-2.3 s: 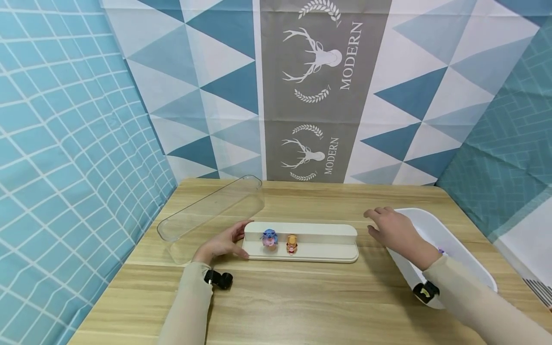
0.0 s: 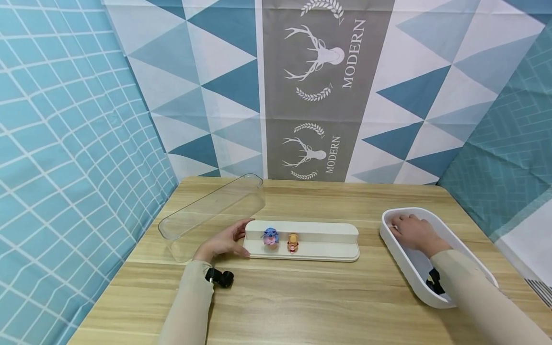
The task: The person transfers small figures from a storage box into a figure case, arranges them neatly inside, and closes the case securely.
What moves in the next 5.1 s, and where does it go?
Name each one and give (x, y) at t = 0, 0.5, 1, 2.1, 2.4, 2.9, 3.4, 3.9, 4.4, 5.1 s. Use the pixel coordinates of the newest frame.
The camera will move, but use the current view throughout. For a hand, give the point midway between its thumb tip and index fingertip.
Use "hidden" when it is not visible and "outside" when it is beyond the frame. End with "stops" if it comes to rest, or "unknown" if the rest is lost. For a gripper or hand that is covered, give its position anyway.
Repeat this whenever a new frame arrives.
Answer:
orange tiger figure: (392, 226) hidden hidden (397, 225) (399, 220) (397, 212) (389, 207) (376, 209) (362, 215) (347, 223)

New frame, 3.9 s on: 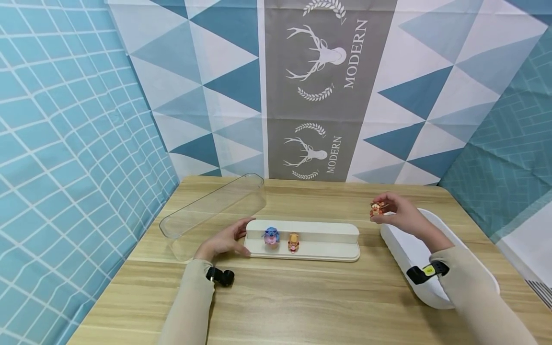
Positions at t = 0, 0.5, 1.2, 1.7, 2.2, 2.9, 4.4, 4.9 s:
orange tiger figure: (377, 209) (363, 215) (348, 223) (340, 227) (330, 233) (317, 240) (313, 244) (313, 244)
right hand: (369, 212) (356, 217) (341, 225) (332, 230) (322, 236) (309, 242) (304, 247) (306, 246)

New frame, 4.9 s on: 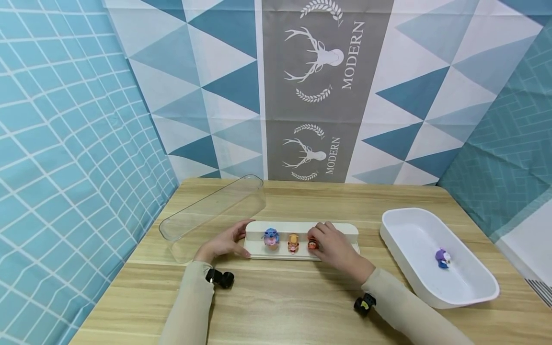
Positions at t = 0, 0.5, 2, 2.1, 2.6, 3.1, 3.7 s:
right hand: (305, 247) (308, 244) (340, 240) (345, 239) (361, 235) (380, 231) (394, 233)

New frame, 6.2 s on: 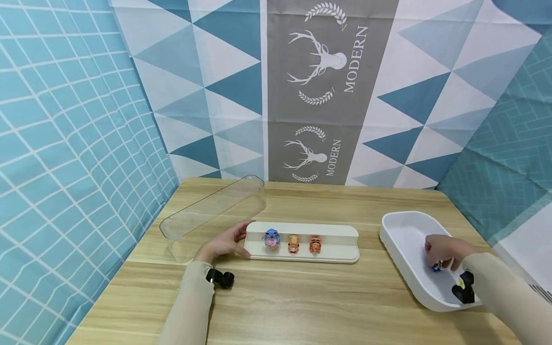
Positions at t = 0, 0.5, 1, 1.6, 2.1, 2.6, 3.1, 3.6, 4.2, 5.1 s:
purple and white figure: (435, 263) (428, 255) (426, 243) (413, 228) (401, 218) (389, 216) (372, 221) (359, 230) (346, 240) (335, 244)
right hand: (427, 261) (422, 257) (418, 244) (404, 229) (394, 220) (383, 220) (364, 223) (351, 233) (337, 242) (328, 248)

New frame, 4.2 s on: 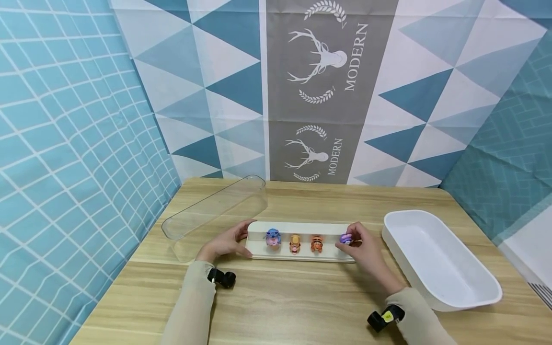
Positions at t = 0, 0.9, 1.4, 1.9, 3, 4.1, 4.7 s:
purple and white figure: (347, 240) (336, 244) stops
right hand: (338, 242) (329, 248) (327, 248) (327, 246) (339, 237) (355, 241) (353, 244)

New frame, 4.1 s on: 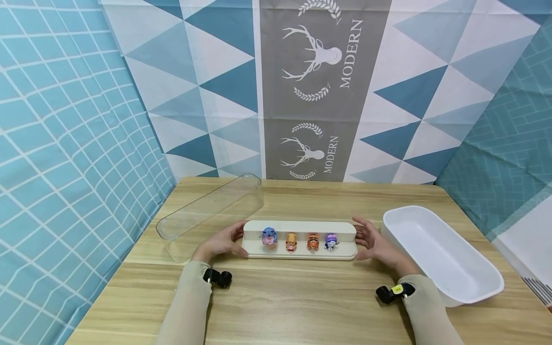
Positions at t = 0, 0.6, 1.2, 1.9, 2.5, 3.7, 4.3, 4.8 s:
left hand: (245, 240) (244, 240) (244, 239) (232, 224) (210, 206) (164, 220) (168, 229) (171, 231)

